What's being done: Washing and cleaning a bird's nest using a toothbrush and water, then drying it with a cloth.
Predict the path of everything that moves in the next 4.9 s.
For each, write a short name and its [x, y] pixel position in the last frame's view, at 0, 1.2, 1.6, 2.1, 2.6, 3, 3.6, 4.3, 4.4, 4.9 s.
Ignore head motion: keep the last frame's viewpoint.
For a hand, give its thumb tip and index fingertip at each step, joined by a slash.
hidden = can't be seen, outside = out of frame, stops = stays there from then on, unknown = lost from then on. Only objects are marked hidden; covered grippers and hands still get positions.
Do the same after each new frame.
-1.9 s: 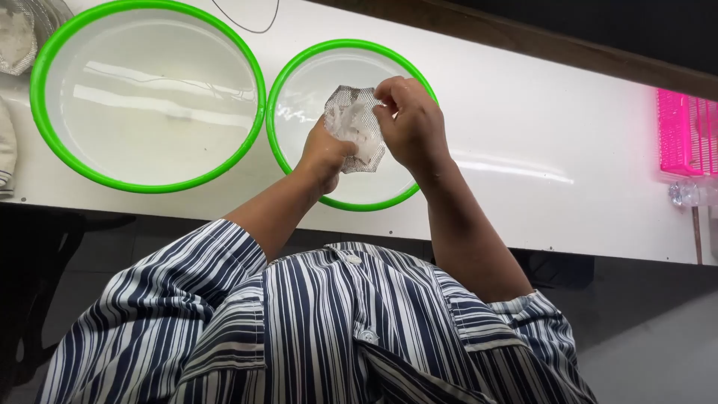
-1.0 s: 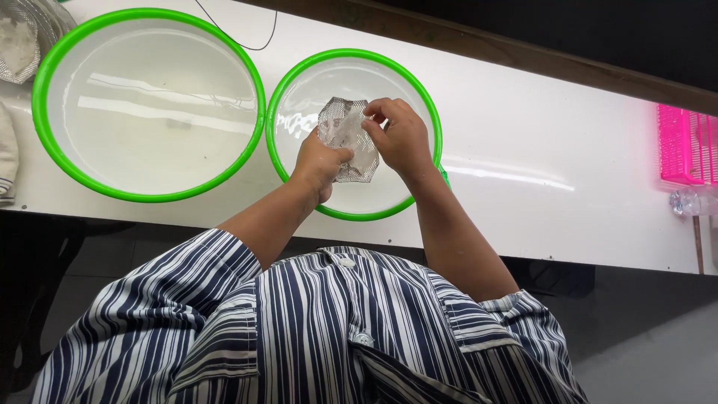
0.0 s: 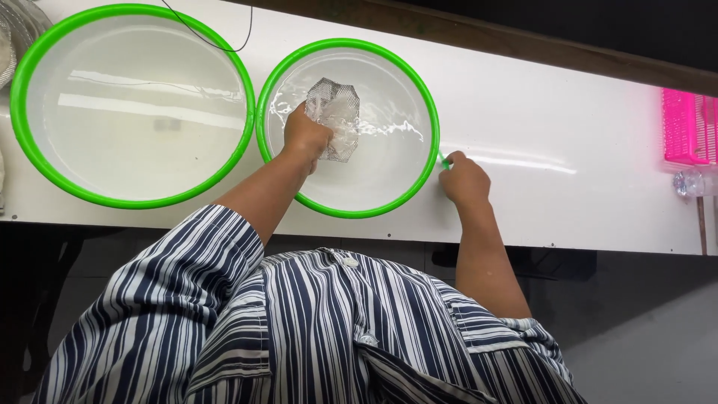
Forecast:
wire mesh strainer: [333, 119] [334, 116] [336, 119] [339, 124] [341, 127] [341, 125] [354, 134] stops
white bird's nest: [339, 120] [340, 117] [342, 123] [346, 132] [346, 135] [348, 133] [356, 143] stops
green toothbrush: [445, 164] [393, 160] [398, 151] [389, 136] [382, 142] [388, 139] [380, 145] [385, 137] [382, 141] [395, 131]
left hand: [327, 141]/[317, 108] [335, 142]/[323, 110] [336, 140]/[324, 110] [336, 145]/[330, 118] [334, 151]/[329, 124] [336, 145]/[331, 120] [340, 135]/[335, 110] [336, 136]/[333, 115] [337, 137]/[327, 113] [334, 137]/[329, 111]
right hand: [445, 174]/[450, 165] [408, 167]/[390, 155] [411, 161]/[397, 144] [401, 144]/[384, 131] [394, 147]/[377, 137] [399, 143]/[384, 133] [394, 151]/[375, 139] [398, 143]/[381, 129] [394, 146]/[378, 135] [409, 136]/[395, 125]

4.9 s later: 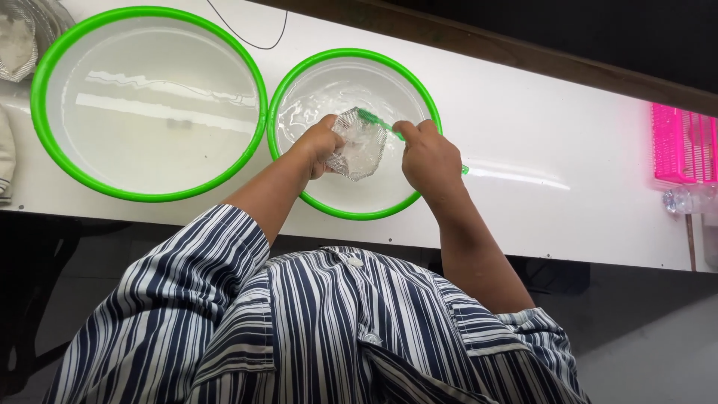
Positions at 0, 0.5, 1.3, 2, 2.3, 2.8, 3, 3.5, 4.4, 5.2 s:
wire mesh strainer: [357, 144] [355, 136] [353, 135] [351, 134] [349, 134] [342, 127] stops
white bird's nest: [360, 147] [358, 143] [358, 141] [355, 141] [355, 138] [348, 128] [351, 127] [351, 130] stops
green toothbrush: [401, 136] [392, 150] [391, 134] [385, 146] [408, 128] [385, 171] [391, 161] [409, 134] [402, 132] [410, 134]
right hand: [413, 142]/[399, 131] [403, 155]/[389, 143] [406, 140]/[389, 128] [401, 150]/[382, 140] [419, 139]/[407, 121] [398, 171]/[384, 158] [404, 167]/[390, 153] [418, 144]/[408, 125] [412, 142]/[401, 127] [421, 140]/[408, 129]

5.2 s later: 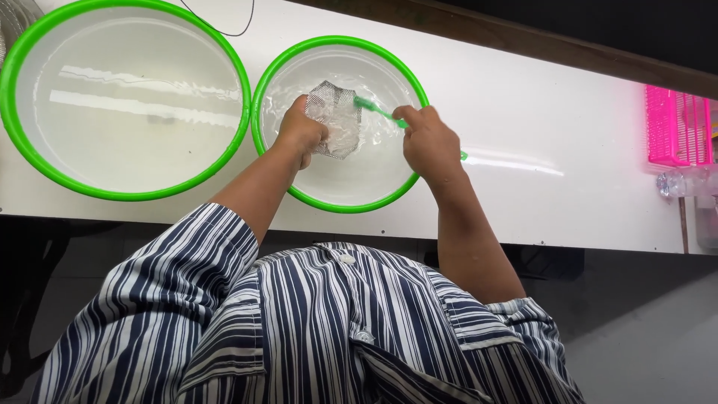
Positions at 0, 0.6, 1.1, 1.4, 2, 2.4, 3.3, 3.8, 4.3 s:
wire mesh strainer: [333, 119] [341, 125] [334, 123] [334, 120] [336, 119] [333, 117] [325, 109] stops
green toothbrush: [401, 123] [373, 104] [370, 99] [362, 110] [379, 87] [389, 86] [374, 128] [367, 135] [371, 133]
left hand: [322, 141]/[318, 105] [324, 115]/[325, 102] [331, 136]/[318, 104] [335, 136]/[327, 105] [338, 126]/[328, 103] [332, 117]/[322, 103] [322, 120]/[300, 97] [314, 124]/[292, 101] [314, 129]/[284, 99]
right hand: [412, 130]/[398, 119] [367, 111]/[365, 92] [358, 113]/[356, 97] [358, 123]/[356, 105] [355, 101]/[367, 93] [366, 93]/[372, 98] [389, 134]/[376, 125] [379, 141]/[366, 131] [384, 143]/[371, 129]

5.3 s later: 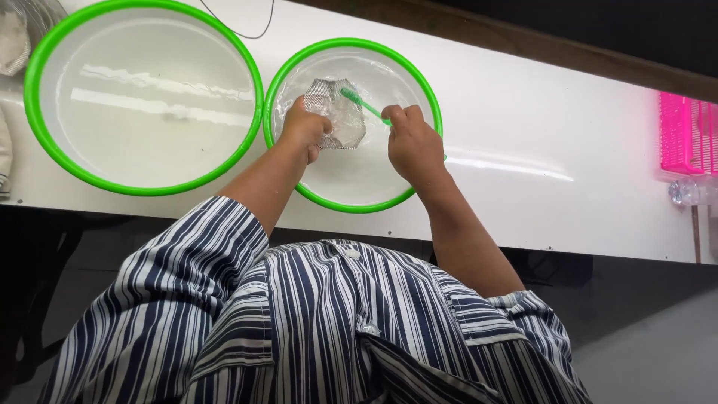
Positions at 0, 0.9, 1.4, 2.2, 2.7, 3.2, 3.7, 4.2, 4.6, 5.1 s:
wire mesh strainer: [334, 113] [335, 119] [342, 127] [121, 93] outside outside outside [55, 115] stops
white bird's nest: [343, 119] [345, 125] [345, 140] [135, 100] outside outside outside outside outside [8, 138]
green toothbrush: [386, 120] [409, 111] [449, 183] [432, 220] stops
white cloth with dark stripes: [3, 151] [3, 151] [3, 151] [3, 151] [92, 152] [99, 158] [89, 160] [57, 165] [56, 167] [74, 164]
left hand: [328, 130]/[304, 101] [326, 137]/[312, 107] [312, 82]/[314, 96] [55, 20]/[111, 27] outside/[1, 147] outside outside outside outside outside
right hand: [399, 127]/[387, 117] [421, 121]/[410, 107] [457, 196]/[454, 187] [131, 43]/[124, 67] outside outside outside/[9, 139] [13, 150]/[42, 129] outside [7, 162]/[2, 157]

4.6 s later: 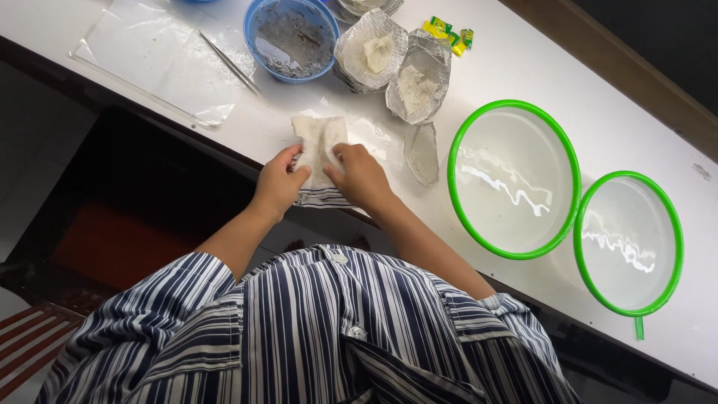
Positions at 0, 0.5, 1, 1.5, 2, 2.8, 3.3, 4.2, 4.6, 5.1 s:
white bird's nest: [319, 148] [334, 141] [417, 150] [546, 164] hidden hidden hidden [335, 156] [343, 155] [359, 151]
white cloth with dark stripes: [320, 162] [329, 162] [350, 157] [504, 194] [501, 181] [517, 192] [398, 123] [333, 163] [334, 164] [342, 163]
left hand: [307, 167]/[301, 147] [321, 177]/[321, 171] [366, 152]/[357, 152] [526, 211]/[526, 218] [542, 206]/[528, 201] [590, 168]/[584, 157] [417, 135]/[390, 115] [314, 164]/[289, 138] [317, 165]/[311, 155] [345, 161]/[349, 151]
right hand: [327, 167]/[335, 153] [341, 165]/[335, 159] [356, 164]/[358, 150] [602, 183]/[552, 96] [509, 146]/[521, 138] [526, 126]/[524, 123] [423, 110]/[438, 77] [354, 177]/[350, 161] [363, 177]/[356, 156] [361, 153]/[370, 134]

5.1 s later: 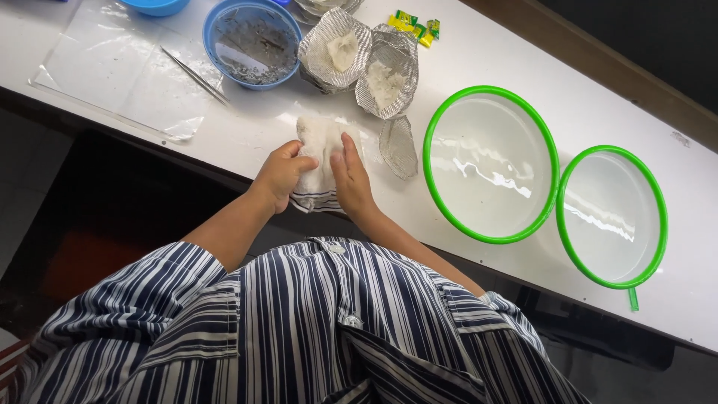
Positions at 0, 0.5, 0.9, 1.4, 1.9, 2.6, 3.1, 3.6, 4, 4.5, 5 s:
wire mesh strainer: [397, 147] [397, 147] [397, 147] [387, 157] [372, 152] [113, 35] outside outside outside hidden hidden
white bird's nest: [332, 151] [374, 153] [435, 141] [429, 152] [375, 152] [104, 32] outside outside outside hidden hidden
green toothbrush: [633, 297] [633, 297] [633, 297] [633, 297] [633, 297] [633, 297] [633, 297] [633, 297] [633, 297] [633, 297] [623, 278]
white cloth with dark stripes: [319, 165] [328, 150] [306, 150] stops
wire mesh strainer with yellowish bird's nest: [338, 50] [338, 50] [338, 50] [338, 50] [338, 50] [338, 50] [338, 50] [338, 50] [342, 46] [473, 140] [489, 169]
left hand: [320, 162]/[323, 152] [327, 149]/[333, 124] [357, 142]/[347, 124] [361, 159]/[368, 148] [345, 159]/[352, 142] [120, 78]/[90, 58] outside unknown
right hand: [336, 153]/[345, 133] [408, 144]/[378, 129] [484, 139]/[445, 113] [471, 140]/[433, 125] [409, 131]/[405, 101] [484, 108]/[486, 85] [477, 96]/[476, 84] [395, 35]/[396, 46] [370, 29]/[376, 40] [531, 120]/[524, 118] [622, 280]/[627, 276]

